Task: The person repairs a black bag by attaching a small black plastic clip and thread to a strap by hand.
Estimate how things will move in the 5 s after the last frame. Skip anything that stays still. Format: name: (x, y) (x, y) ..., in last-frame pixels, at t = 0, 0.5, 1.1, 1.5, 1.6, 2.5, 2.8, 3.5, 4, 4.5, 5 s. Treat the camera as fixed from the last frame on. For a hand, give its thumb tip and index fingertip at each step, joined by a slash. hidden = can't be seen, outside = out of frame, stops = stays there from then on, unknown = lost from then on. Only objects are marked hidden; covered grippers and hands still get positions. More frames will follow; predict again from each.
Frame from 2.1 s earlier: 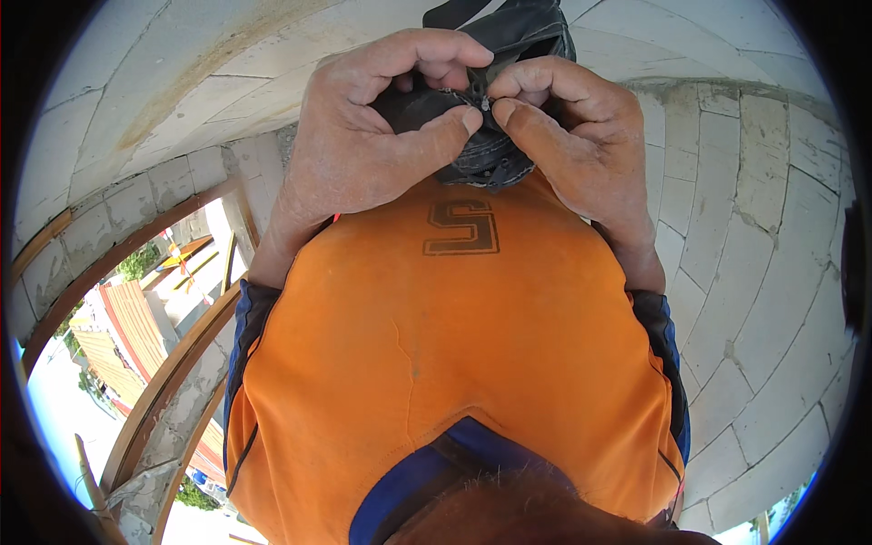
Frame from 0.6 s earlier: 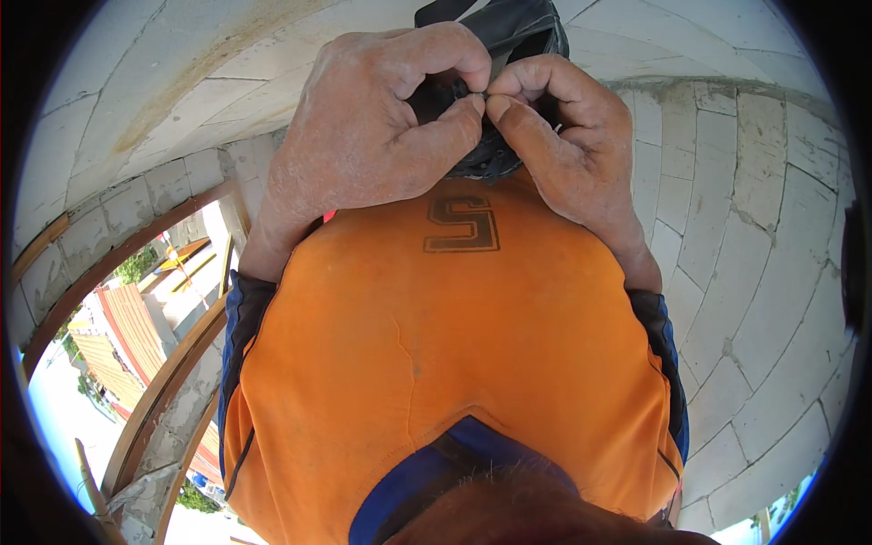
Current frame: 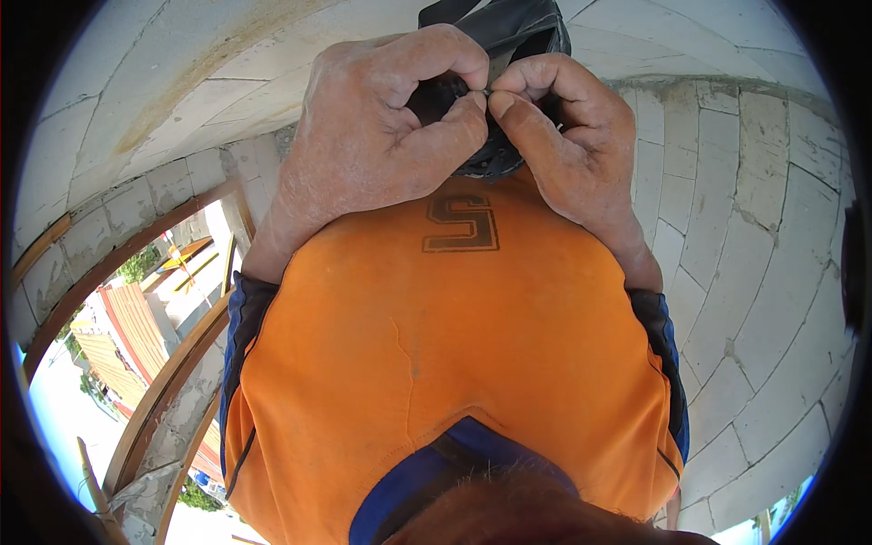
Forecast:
black bag: (496, 65) (497, 61) (497, 56) (493, 50) (490, 48) (478, 61) (480, 66) (478, 67) (487, 56) (492, 64) (494, 63)
small black clip with thread: (488, 93) (489, 85) (484, 88) (478, 80) (476, 81) (454, 99) (453, 103) (460, 95) (462, 93) (468, 98) (469, 101)
left hand: (458, 94)/(464, 89) (463, 95)/(465, 82) (481, 94)/(473, 79) (470, 83)/(465, 69) (461, 85)/(465, 69) (426, 98)/(442, 85) (429, 97)/(440, 82) (438, 99)/(446, 79) (438, 94)/(455, 80) (449, 97)/(451, 81) (450, 101)/(456, 90)
right hand: (500, 99)/(498, 97) (501, 90)/(501, 90) (496, 95)/(495, 88) (501, 93)/(499, 89) (500, 89)/(495, 85) (463, 121)/(468, 102) (465, 120)/(472, 111) (475, 118)/(481, 107) (474, 116)/(473, 79) (476, 117)/(481, 94) (479, 116)/(480, 91)

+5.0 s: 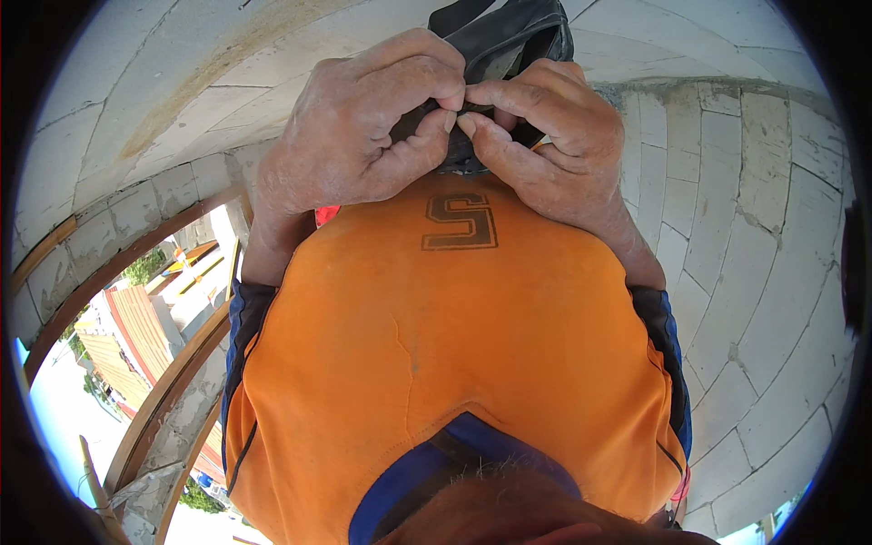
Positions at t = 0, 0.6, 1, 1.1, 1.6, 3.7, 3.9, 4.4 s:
left hand: (441, 110)/(446, 100) (439, 103)/(441, 90) (440, 102)/(446, 85) (438, 100)/(445, 83) (445, 100)/(450, 88) (461, 118)/(480, 109) (462, 121)/(480, 116) (450, 132)/(467, 127)
right hand: (471, 124)/(471, 99) (477, 111)/(472, 92) (468, 108)/(469, 90) (468, 107)/(473, 93) (487, 104)/(493, 100) (501, 108)/(502, 75) (505, 115)/(503, 78) (492, 134)/(478, 98)

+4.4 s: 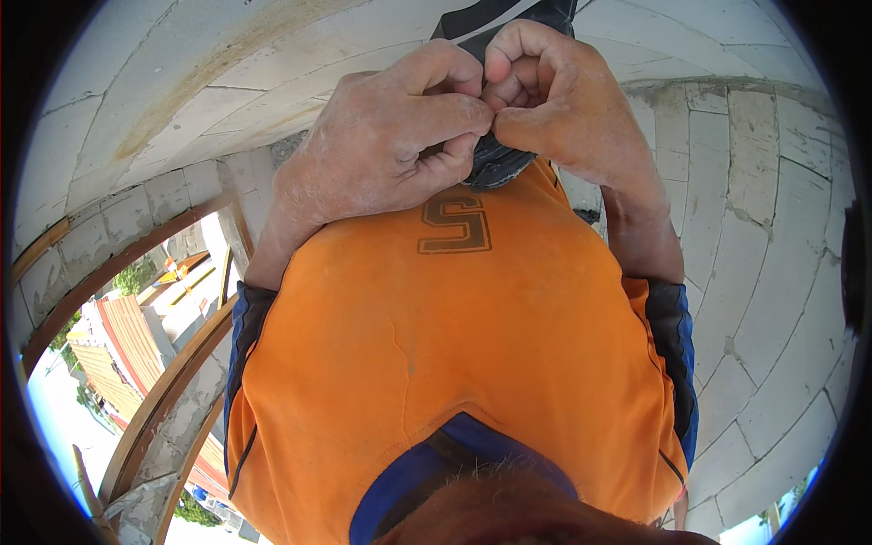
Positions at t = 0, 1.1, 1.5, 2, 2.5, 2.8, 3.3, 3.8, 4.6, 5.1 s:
black bag: (482, 60) (485, 59) (485, 59) (491, 64) (493, 66) (497, 67) (504, 61) (509, 59) (498, 60) (509, 68)
small black clip with thread: hidden hidden hidden (495, 89) (487, 100) (489, 99) (491, 97) (497, 95) (493, 99) (495, 109)
left hand: (453, 123)/(471, 116) (449, 118)/(473, 97) (457, 116)/(477, 95) (460, 118)/(480, 94) (463, 104)/(481, 85) (462, 103)/(485, 83) (463, 103)/(481, 80) (471, 96)/(488, 78) (469, 101)/(483, 84) (476, 113)/(490, 98)
right hand: (494, 124)/(481, 90) (500, 88)/(490, 79) (501, 78)/(493, 48) (505, 87)/(511, 56) (497, 103)/(509, 66) (497, 103)/(513, 70) (502, 93)/(524, 67) (517, 94)/(536, 58) (504, 98)/(513, 37) (522, 107)/(544, 52)

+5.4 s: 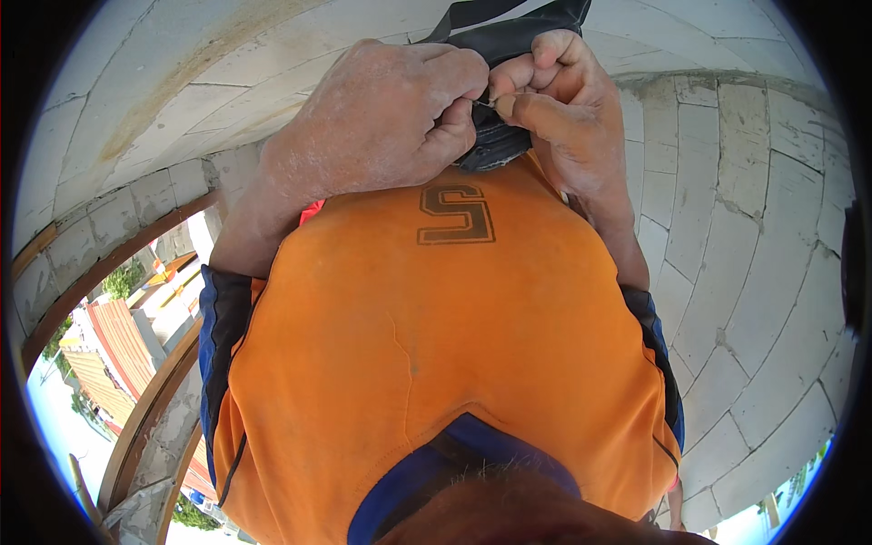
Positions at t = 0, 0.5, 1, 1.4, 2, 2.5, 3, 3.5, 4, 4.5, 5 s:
black bag: (490, 65) (469, 65) (469, 50) (469, 54) (463, 75) (461, 60) (453, 51) (461, 43) (462, 45) (456, 55) (454, 58)
small black clip with thread: (482, 104) (457, 60) (452, 67) (459, 68) (457, 68) (453, 75) (447, 59) (454, 52) (454, 61) (449, 73) (449, 78)
left hand: (453, 103)/(463, 91) (434, 74)/(440, 61) (431, 63)/(435, 58) (436, 68)/(440, 59) (429, 76)/(436, 62) (423, 76)/(440, 54) (419, 60)/(439, 47) (425, 55)/(444, 40) (442, 66)/(449, 46) (438, 79)/(443, 62) (426, 83)/(438, 71)
right hand: (516, 97)/(537, 52) (495, 82)/(483, 54) (461, 94)/(466, 65) (459, 97)/(466, 69) (466, 96)/(466, 74) (463, 81)/(463, 69) (457, 69)/(459, 57) (465, 58)/(463, 45) (466, 66)/(463, 57) (460, 77)/(458, 69) (457, 83)/(457, 73)

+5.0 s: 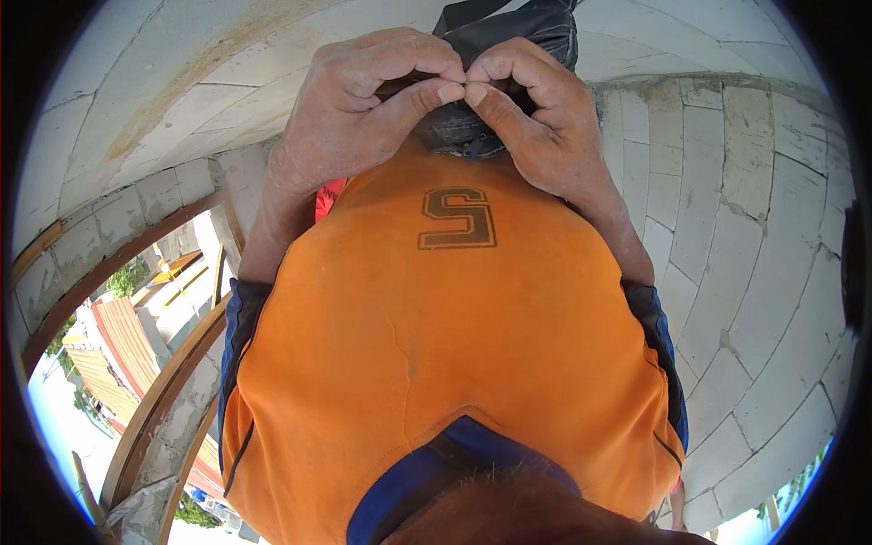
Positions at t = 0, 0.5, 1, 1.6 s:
small black clip with thread: (465, 83) (471, 69) (471, 61) (475, 73)
left hand: (442, 87)/(453, 75) (455, 70)/(456, 57) (447, 53)/(458, 18) (457, 71)/(463, 36)
right hand: (472, 88)/(473, 78) (481, 76)/(478, 66) (485, 64)/(486, 55) (488, 74)/(489, 64)

